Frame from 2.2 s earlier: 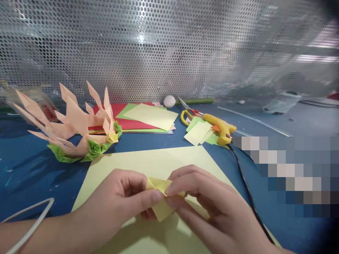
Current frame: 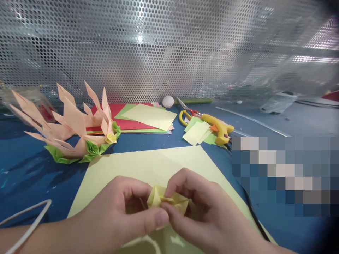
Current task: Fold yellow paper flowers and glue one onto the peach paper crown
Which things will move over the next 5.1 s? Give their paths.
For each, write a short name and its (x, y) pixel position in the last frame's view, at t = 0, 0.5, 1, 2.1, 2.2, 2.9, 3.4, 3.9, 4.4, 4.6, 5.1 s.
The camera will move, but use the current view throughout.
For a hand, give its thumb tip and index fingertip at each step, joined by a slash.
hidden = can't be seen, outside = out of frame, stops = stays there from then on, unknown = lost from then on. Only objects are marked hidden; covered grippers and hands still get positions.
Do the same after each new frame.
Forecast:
small folded yellow paper: (164, 200) (162, 201) (159, 206) (160, 196) (160, 191) (164, 190) (163, 196) (160, 214) (158, 225) (159, 227) (160, 205)
left hand: (168, 211)/(159, 230) (165, 191)/(155, 227) (163, 199)/(150, 225) (159, 197)/(157, 205) (159, 192)/(155, 196) (157, 205)/(169, 198) (155, 205)/(161, 216) (155, 220)/(147, 236) (155, 229)/(141, 244) (156, 226)/(152, 216) (159, 210)/(147, 226)
right hand: (163, 211)/(169, 204) (166, 200)/(162, 204) (161, 204)/(164, 206) (160, 208)/(160, 210) (159, 213)/(157, 206) (171, 193)/(165, 199) (174, 200)/(170, 195) (169, 217)/(170, 210) (171, 226)/(160, 232) (173, 232)/(162, 234) (170, 206)/(171, 210)

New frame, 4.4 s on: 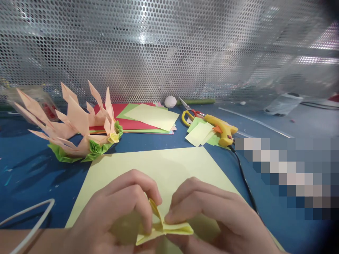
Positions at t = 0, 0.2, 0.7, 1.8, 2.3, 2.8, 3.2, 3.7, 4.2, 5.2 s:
small folded yellow paper: (162, 226) (163, 229) (163, 206) (165, 209) (164, 203) (165, 209) (163, 207) (164, 210) (164, 206) (161, 202)
left hand: (159, 231)/(145, 246) (160, 228)/(157, 218) (162, 212)/(150, 228) (173, 204)/(161, 222) (171, 210)/(158, 230) (169, 197)/(165, 219) (167, 191)/(164, 220) (166, 204)/(164, 231) (172, 214)/(160, 226) (162, 197)/(156, 188)
right hand: (175, 228)/(165, 235) (178, 235)/(166, 237) (173, 207)/(175, 212) (184, 207)/(173, 216) (168, 201)/(164, 211) (173, 206)/(161, 210) (176, 208)/(160, 208) (172, 203)/(169, 207) (171, 206)/(172, 205) (181, 212)/(163, 220)

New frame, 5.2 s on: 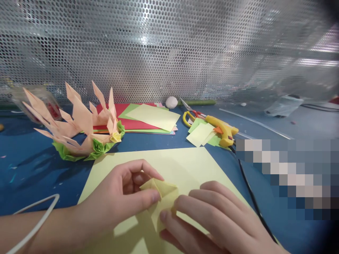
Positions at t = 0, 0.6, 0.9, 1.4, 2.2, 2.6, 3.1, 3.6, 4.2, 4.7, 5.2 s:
small folded yellow paper: (163, 199) (163, 187) (160, 192) (161, 196) (162, 197) (165, 195) (163, 195) (162, 192) (168, 198) (165, 199) (166, 193)
left hand: (164, 195)/(158, 186) (163, 183)/(158, 168) (164, 177)/(166, 169) (156, 185)/(171, 183) (171, 203)/(178, 196) (165, 197)/(173, 198) (166, 201)/(171, 199) (169, 199)/(169, 192) (172, 189)/(174, 180) (167, 200)/(174, 200) (163, 196)/(167, 193)
right hand: (183, 209)/(166, 216) (176, 198)/(172, 205) (174, 200)/(165, 202) (170, 211)/(166, 212) (173, 202)/(172, 212) (172, 198)/(173, 202) (170, 196)/(169, 199) (172, 197)/(167, 196) (168, 209)/(176, 206) (168, 199)/(170, 200) (170, 191)/(174, 191)

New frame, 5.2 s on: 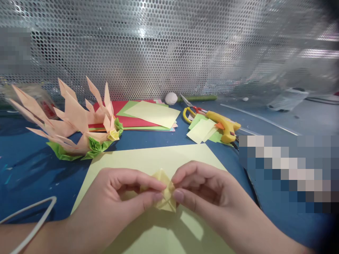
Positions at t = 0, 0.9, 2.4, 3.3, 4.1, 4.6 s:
small folded yellow paper: (165, 193) (159, 198) (163, 206) (164, 212) (165, 216) (164, 219)
left hand: (162, 196)/(167, 193) (164, 191)/(161, 183) (170, 200)/(164, 189) (168, 202)/(166, 209) (178, 224)/(174, 216) (172, 212)/(173, 215)
right hand: (170, 191)/(173, 191) (176, 204)/(166, 215) (176, 207)/(171, 211) (181, 208)/(172, 214) (191, 219)/(168, 228) (184, 219)/(162, 221)

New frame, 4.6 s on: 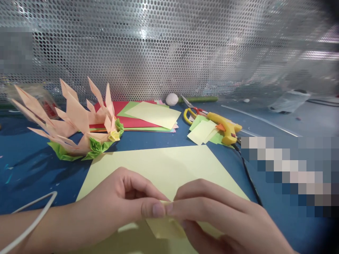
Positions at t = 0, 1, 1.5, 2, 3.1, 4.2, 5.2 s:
small folded yellow paper: (165, 221) (167, 225) (165, 216) (163, 219) (166, 192) (166, 193) (161, 208)
left hand: (173, 214)/(174, 216) (175, 222)/(169, 227) (170, 210)/(154, 203) (179, 207)/(153, 205) (164, 194)/(160, 202) (165, 192)/(163, 196) (170, 212)/(169, 205)
right hand: (185, 220)/(163, 222) (176, 209)/(177, 218) (178, 201)/(171, 201) (172, 217)/(166, 215) (172, 201)/(171, 208) (171, 197)/(172, 209) (169, 208)/(168, 217)

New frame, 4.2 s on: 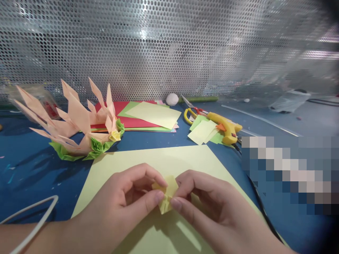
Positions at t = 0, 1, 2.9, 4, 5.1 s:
small folded yellow paper: (167, 193) (162, 208) (167, 220) (160, 193) (159, 187)
left hand: (166, 192)/(163, 195) (171, 212)/(170, 204) (174, 219)/(167, 208) (179, 203)/(187, 179) (173, 206)/(155, 176)
right hand: (172, 196)/(173, 209) (170, 208)/(169, 216) (176, 226)/(168, 249) (173, 201)/(175, 204) (172, 201)/(166, 201)

